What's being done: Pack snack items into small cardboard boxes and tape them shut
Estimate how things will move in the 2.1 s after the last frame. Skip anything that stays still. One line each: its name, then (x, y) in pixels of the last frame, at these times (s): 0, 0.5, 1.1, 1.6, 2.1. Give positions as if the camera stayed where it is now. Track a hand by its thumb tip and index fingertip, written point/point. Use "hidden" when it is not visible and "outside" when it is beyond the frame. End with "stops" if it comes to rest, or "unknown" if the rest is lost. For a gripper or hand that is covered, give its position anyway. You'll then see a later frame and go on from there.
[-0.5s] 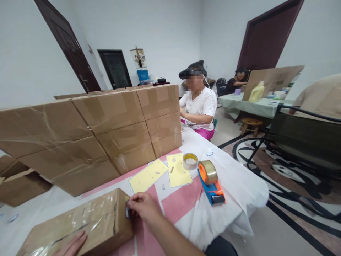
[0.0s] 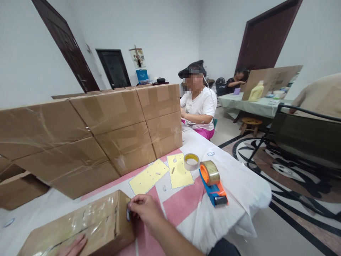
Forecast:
small white and blue sticker: (128, 213) (130, 205) (128, 213) (127, 215) (114, 241)
right hand: (124, 206)/(130, 207) (128, 202)/(130, 203) (128, 211)/(129, 212) (126, 215)/(128, 194) (117, 236)/(120, 217)

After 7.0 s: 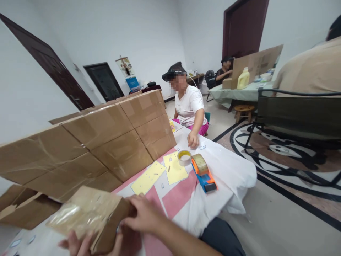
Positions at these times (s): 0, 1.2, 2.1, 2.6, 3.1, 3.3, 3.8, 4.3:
taped cardboard box: (93, 217) (221, 148) (202, 136) (194, 131) stops
left hand: (124, 225)/(97, 232) (240, 170)/(238, 160) unknown
right hand: (119, 227)/(121, 204) (244, 167)/(243, 157) (221, 161)/(224, 157) (222, 158)/(222, 158) (163, 169)/(164, 175) (84, 215)/(87, 218) (40, 211)/(43, 200) unknown

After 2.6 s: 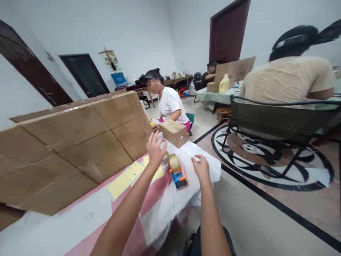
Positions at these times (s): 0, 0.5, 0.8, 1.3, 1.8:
purple and white snack pack: hidden (15, 199) (15, 199) (7, 196) hidden
left hand: (165, 144)/(164, 143) outside outside outside outside
right hand: (193, 157)/(194, 156) (134, 169)/(135, 174) (47, 220)/(50, 223) outside unknown

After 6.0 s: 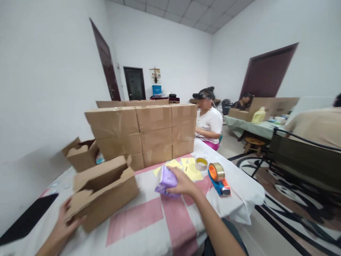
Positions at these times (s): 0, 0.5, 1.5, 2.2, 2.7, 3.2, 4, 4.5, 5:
cardboard box with torn flaps: (104, 193) (167, 193) (160, 195) (162, 195) (164, 195) (166, 194) (162, 196) (165, 191) (164, 194)
purple and white snack pack: (167, 181) (158, 166) (159, 189) (159, 195) (159, 194) (162, 192) (166, 186) (166, 186) hidden
left hand: (90, 209)/(76, 195) (151, 216)/(145, 180) (146, 213)/(142, 182) (148, 217)/(142, 181) unknown
right hand: (167, 194)/(167, 167) (164, 185)/(163, 143) (164, 189)/(154, 187) (162, 192)/(161, 193) (164, 196)/(162, 194) (168, 197)/(165, 195) (177, 171)/(175, 167) (189, 177)/(189, 165) (195, 181)/(190, 168)

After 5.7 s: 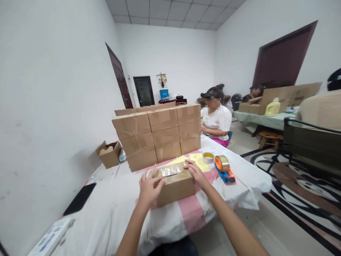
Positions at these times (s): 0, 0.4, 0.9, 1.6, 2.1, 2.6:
cardboard box with torn flaps: (174, 183) (174, 183) (166, 180) stops
orange and blue tape dispenser: (224, 169) (221, 164) (220, 175) (215, 185) (211, 194) (225, 202)
left hand: (164, 180)/(165, 177) (169, 188)/(171, 177) (160, 182)/(164, 174) (209, 202)/(211, 213) (208, 217)/(210, 224) (170, 213)/(171, 223)
right hand: (189, 168)/(184, 169) (214, 159)/(217, 153) (216, 171)/(217, 171) unknown

